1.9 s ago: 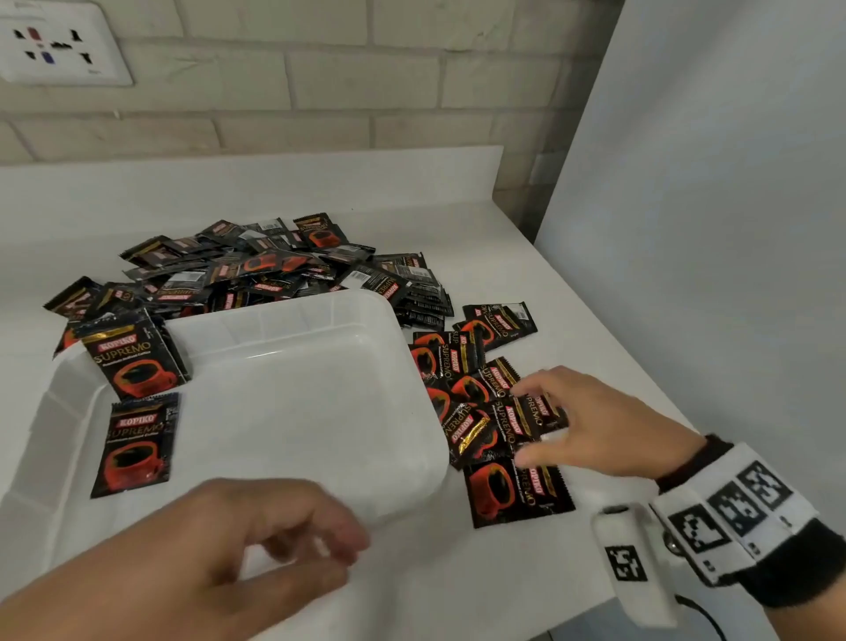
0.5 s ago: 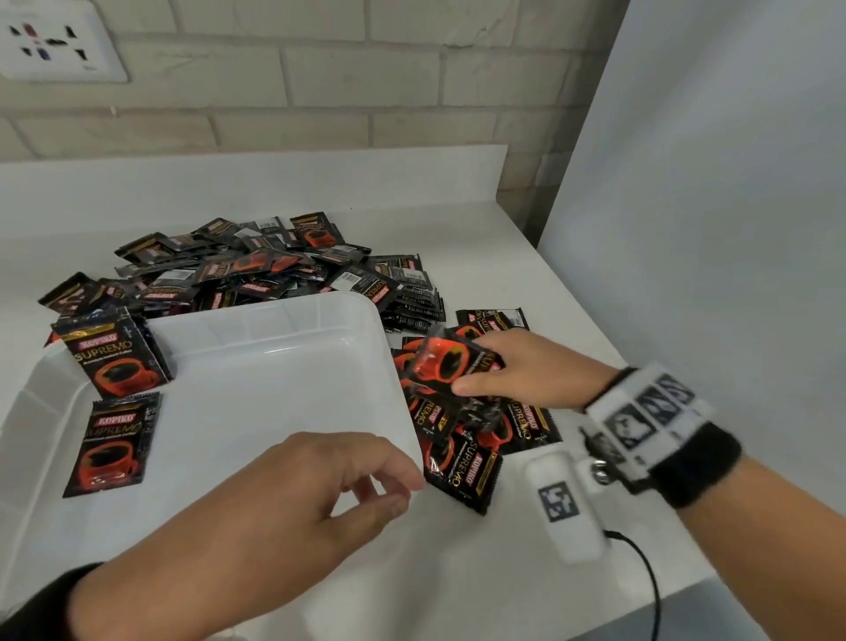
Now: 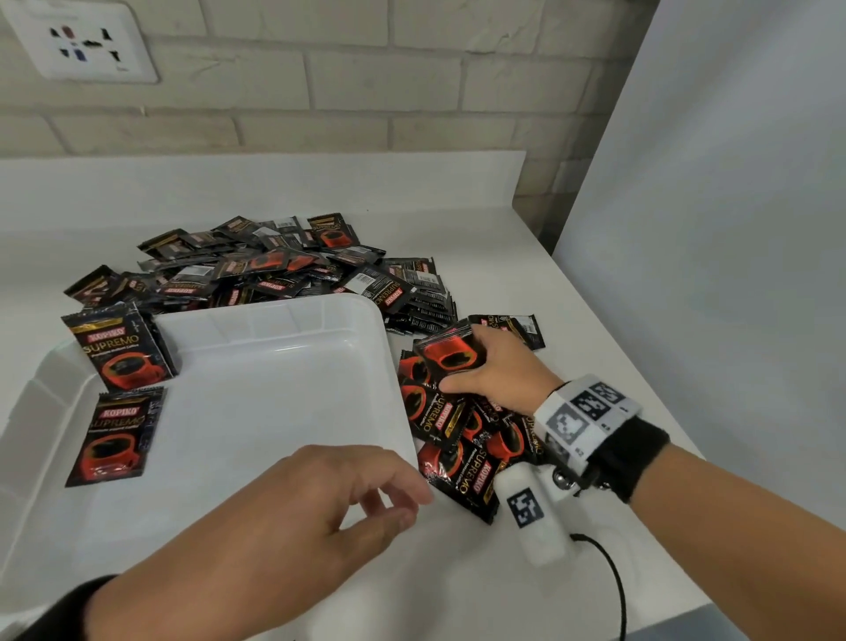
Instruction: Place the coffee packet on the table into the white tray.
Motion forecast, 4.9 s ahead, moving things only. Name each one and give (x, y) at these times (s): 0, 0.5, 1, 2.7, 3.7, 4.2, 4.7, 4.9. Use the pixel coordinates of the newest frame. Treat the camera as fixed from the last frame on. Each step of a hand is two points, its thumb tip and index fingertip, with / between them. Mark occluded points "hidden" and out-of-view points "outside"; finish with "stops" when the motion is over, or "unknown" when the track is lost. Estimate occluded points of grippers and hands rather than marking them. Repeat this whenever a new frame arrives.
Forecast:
black and red coffee packets: (452, 350) (401, 358) hidden (106, 559) stops
black and red coffee packets: (513, 439) hidden hidden (396, 398) (96, 523) stops
black and red coffee packets: hidden hidden hidden (455, 451) (477, 438) (459, 483) (479, 469) (467, 410)
left hand: (427, 536)/(473, 468) (431, 398)/(400, 349) unknown
right hand: (436, 386)/(436, 353) (407, 391)/(392, 329) unknown

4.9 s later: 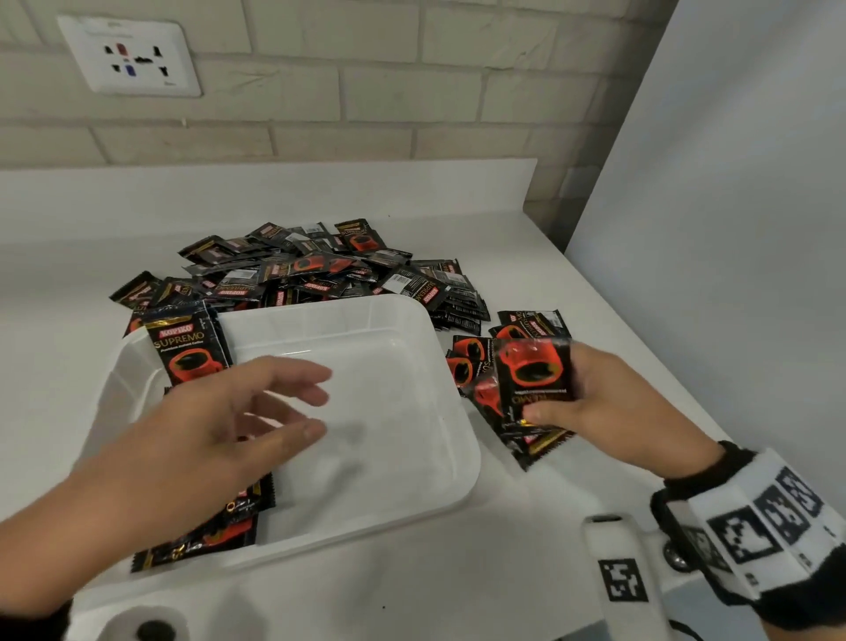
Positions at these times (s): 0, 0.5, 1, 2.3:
black and red coffee packets: (529, 390) (355, 383) (335, 390) (165, 465)
left hand: (330, 447)/(347, 374) (362, 366)/(365, 346) (336, 379)/(346, 343) (115, 477)/(212, 410)
right hand: (518, 414)/(507, 359) (474, 351)/(477, 317) (467, 384)/(458, 338) (456, 348)/(448, 311)

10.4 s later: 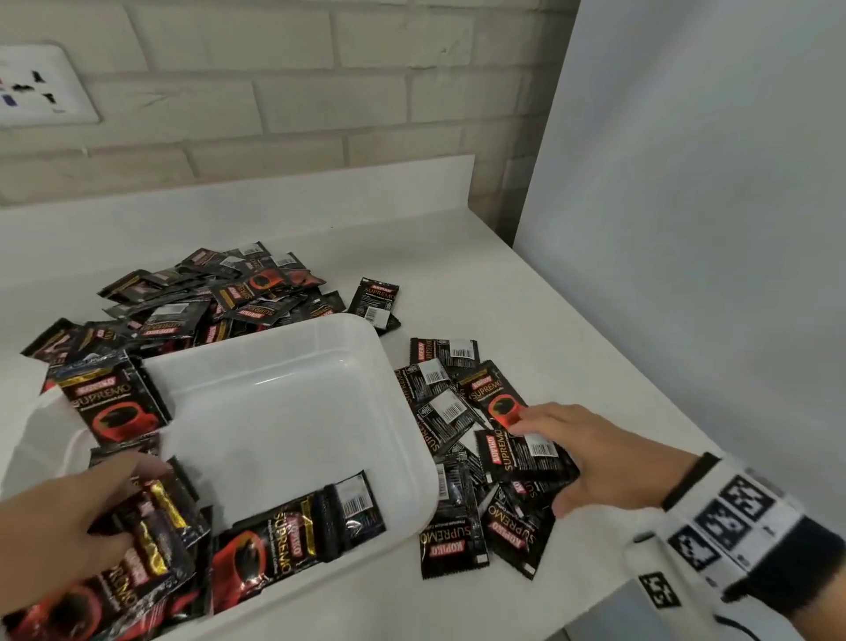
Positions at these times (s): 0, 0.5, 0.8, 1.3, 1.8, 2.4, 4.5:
black coffee packets with barcodes: (526, 459) (523, 469) (542, 402) (533, 396) (470, 523) (499, 473) (205, 534)
right hand: (540, 506)/(498, 419) (537, 521)/(514, 453) (528, 402)/(558, 406) (524, 401)/(530, 354) (467, 526)/(451, 481) (508, 481)/(492, 440) unknown

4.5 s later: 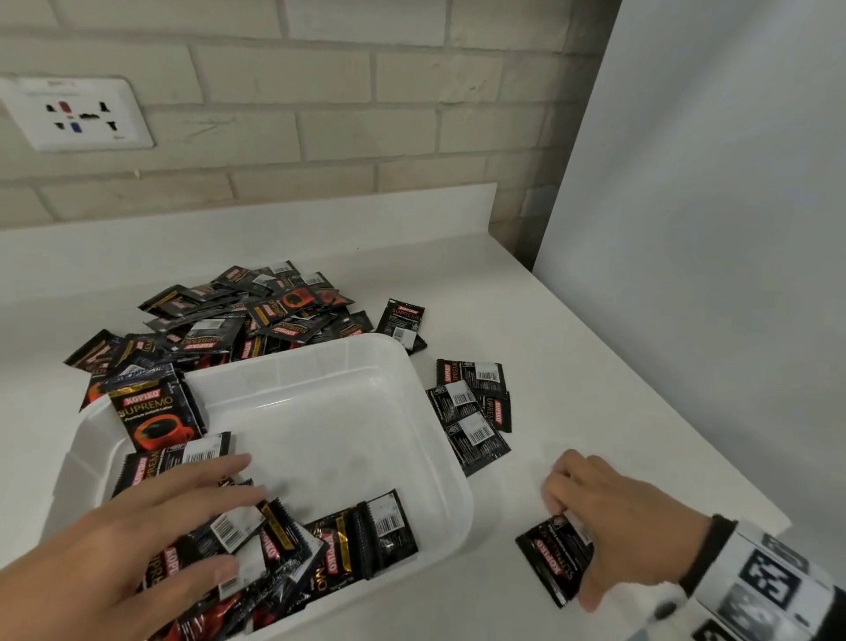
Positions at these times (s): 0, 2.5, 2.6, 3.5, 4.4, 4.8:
black coffee packets with barcodes: (469, 412) (479, 406) (490, 396) (371, 379) (383, 499) (383, 499)

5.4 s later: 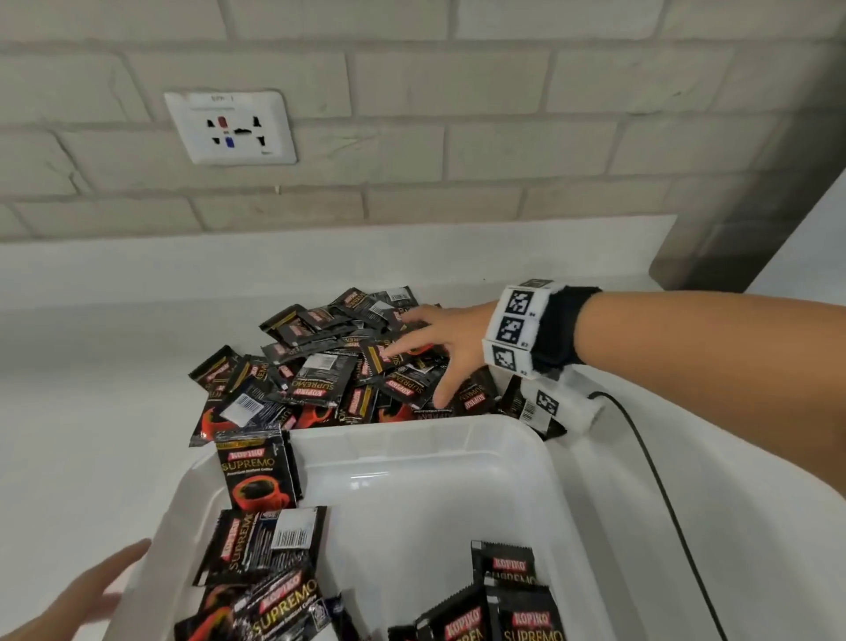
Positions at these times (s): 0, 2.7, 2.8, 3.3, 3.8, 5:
black coffee packets with barcodes: hidden (814, 491) (814, 495) (531, 553) outside outside
black coffee packets with barcodes: hidden (745, 631) (745, 631) (745, 631) (709, 577) (609, 536)

